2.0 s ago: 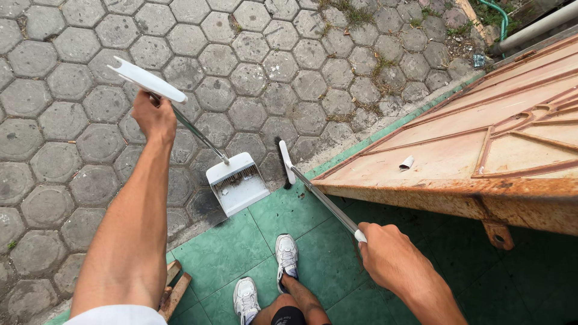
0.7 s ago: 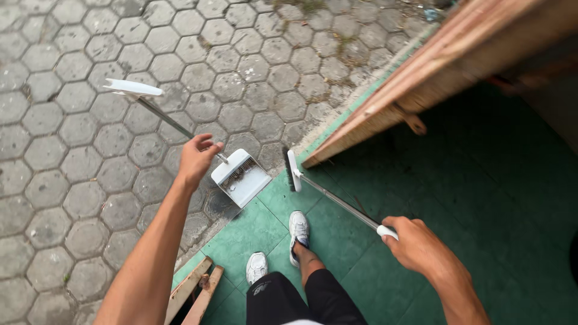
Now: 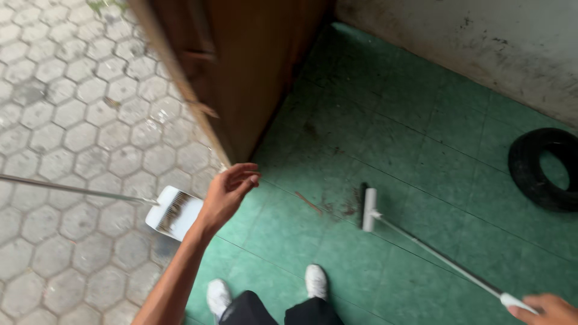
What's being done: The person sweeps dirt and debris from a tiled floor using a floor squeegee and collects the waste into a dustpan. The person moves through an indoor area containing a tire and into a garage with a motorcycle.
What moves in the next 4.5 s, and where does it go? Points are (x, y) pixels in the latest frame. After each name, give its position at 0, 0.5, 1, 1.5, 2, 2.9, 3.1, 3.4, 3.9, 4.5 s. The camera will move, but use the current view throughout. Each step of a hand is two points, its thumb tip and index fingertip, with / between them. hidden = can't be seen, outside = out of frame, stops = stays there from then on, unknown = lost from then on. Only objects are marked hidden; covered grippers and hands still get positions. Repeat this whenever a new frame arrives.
white broom with black bristles and metal handle: (435, 255) (388, 222) (385, 225) (342, 236) (386, 210) (340, 190) (369, 157) (396, 107) (330, 174) (386, 156)
left hand: (257, 177)/(259, 167) (313, 219)/(310, 209) (290, 234)/(287, 224) (251, 248)/(252, 236) (230, 230)/(231, 219) (234, 221)/(226, 212) (244, 206)/(239, 198) (261, 189)/(256, 182) (261, 197)/(256, 189) (262, 197)/(256, 188)
right hand: (493, 297)/(505, 302) (393, 258)/(394, 257) (436, 252)/(438, 249) (356, 268)/(355, 266) (451, 245)/(456, 249) (375, 199)/(374, 197) (428, 160)/(431, 160) (417, 113)/(421, 108) (374, 174)/(369, 175) (408, 173)/(406, 173)

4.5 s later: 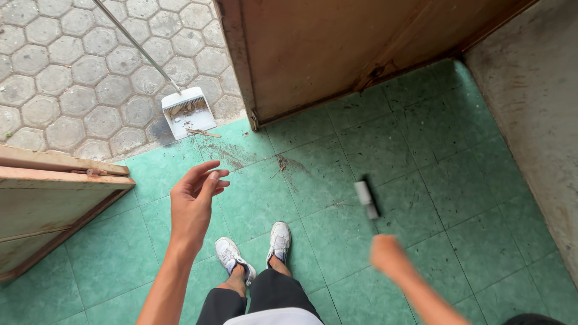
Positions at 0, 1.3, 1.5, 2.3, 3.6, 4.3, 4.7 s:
white broom with black bristles and metal handle: (373, 221) (271, 200) (312, 187) (266, 207) (269, 221) (218, 206) (231, 215)
left hand: (215, 175)/(219, 163) (118, 219)/(122, 205) (134, 216)/(137, 204) (124, 218)/(128, 204) (93, 181)/(101, 168) (55, 245)/(58, 231) (42, 272)/(45, 257)
right hand: (381, 251)/(379, 249) (306, 231)/(302, 230) (365, 216)/(366, 212) (312, 238)/(318, 237) (330, 266)/(338, 281) (250, 218)/(257, 218) (291, 233)/(298, 225)

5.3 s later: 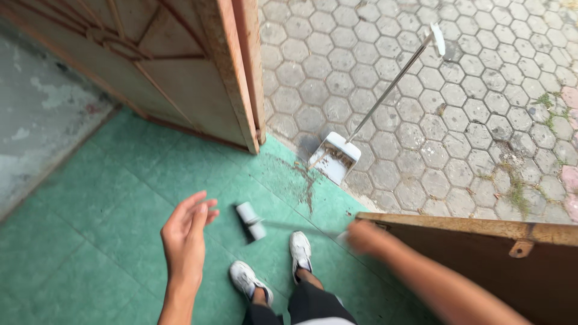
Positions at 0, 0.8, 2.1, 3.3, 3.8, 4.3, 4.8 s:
white broom with black bristles and metal handle: (291, 227) (265, 218) (358, 192) (332, 205) (249, 221) (343, 199) (330, 189)
left hand: (203, 205)/(207, 193) (213, 191)/(215, 180) (245, 194)/(247, 183) (206, 203)/(208, 191) (162, 227)/(164, 213) (209, 201)/(213, 189) (233, 189)/(235, 178)
right hand: (351, 239)/(356, 242) (309, 225)/(329, 232) (407, 208)/(412, 213) (402, 226)/(403, 221) (285, 233)/(296, 238) (394, 226)/(395, 231) (371, 212)/(379, 223)

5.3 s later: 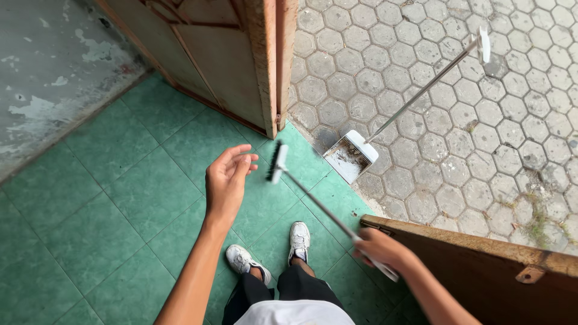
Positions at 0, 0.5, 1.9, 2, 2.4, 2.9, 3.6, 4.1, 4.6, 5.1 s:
white broom with black bristles and metal handle: (318, 204) (357, 203) (298, 212) (309, 211) (377, 190) (325, 213) (306, 223) (362, 243) outside outside
left hand: (248, 157)/(252, 148) (250, 177)/(254, 167) (327, 137)/(333, 129) (335, 135)/(339, 127) (326, 128)/(330, 120) (292, 155)/(295, 145) (274, 163)/(282, 154) (281, 210)/(292, 203) (339, 296)/(351, 291) (327, 323)/(337, 315)
right hand: (353, 242)/(355, 248) (392, 231)/(391, 236) (332, 237)/(332, 238) (341, 233)/(342, 235) (397, 242)/(395, 240) (360, 239)/(361, 241) (341, 268)/(342, 265) (357, 316)/(360, 309) outside outside

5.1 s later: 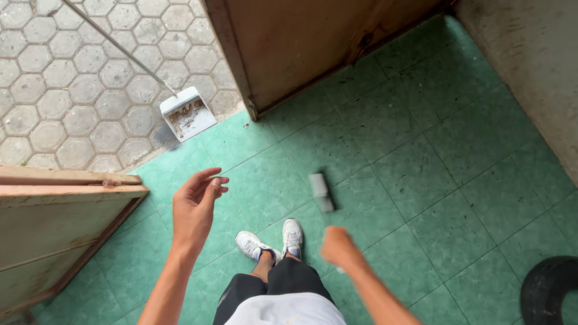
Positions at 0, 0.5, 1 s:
white broom with black bristles and metal handle: (326, 217) (391, 192) (272, 198)
left hand: (218, 180)/(221, 171) (193, 169)/(196, 159) (147, 176)/(152, 166)
right hand: (331, 246)/(332, 242) (423, 229)/(425, 227) (294, 231)/(292, 227)

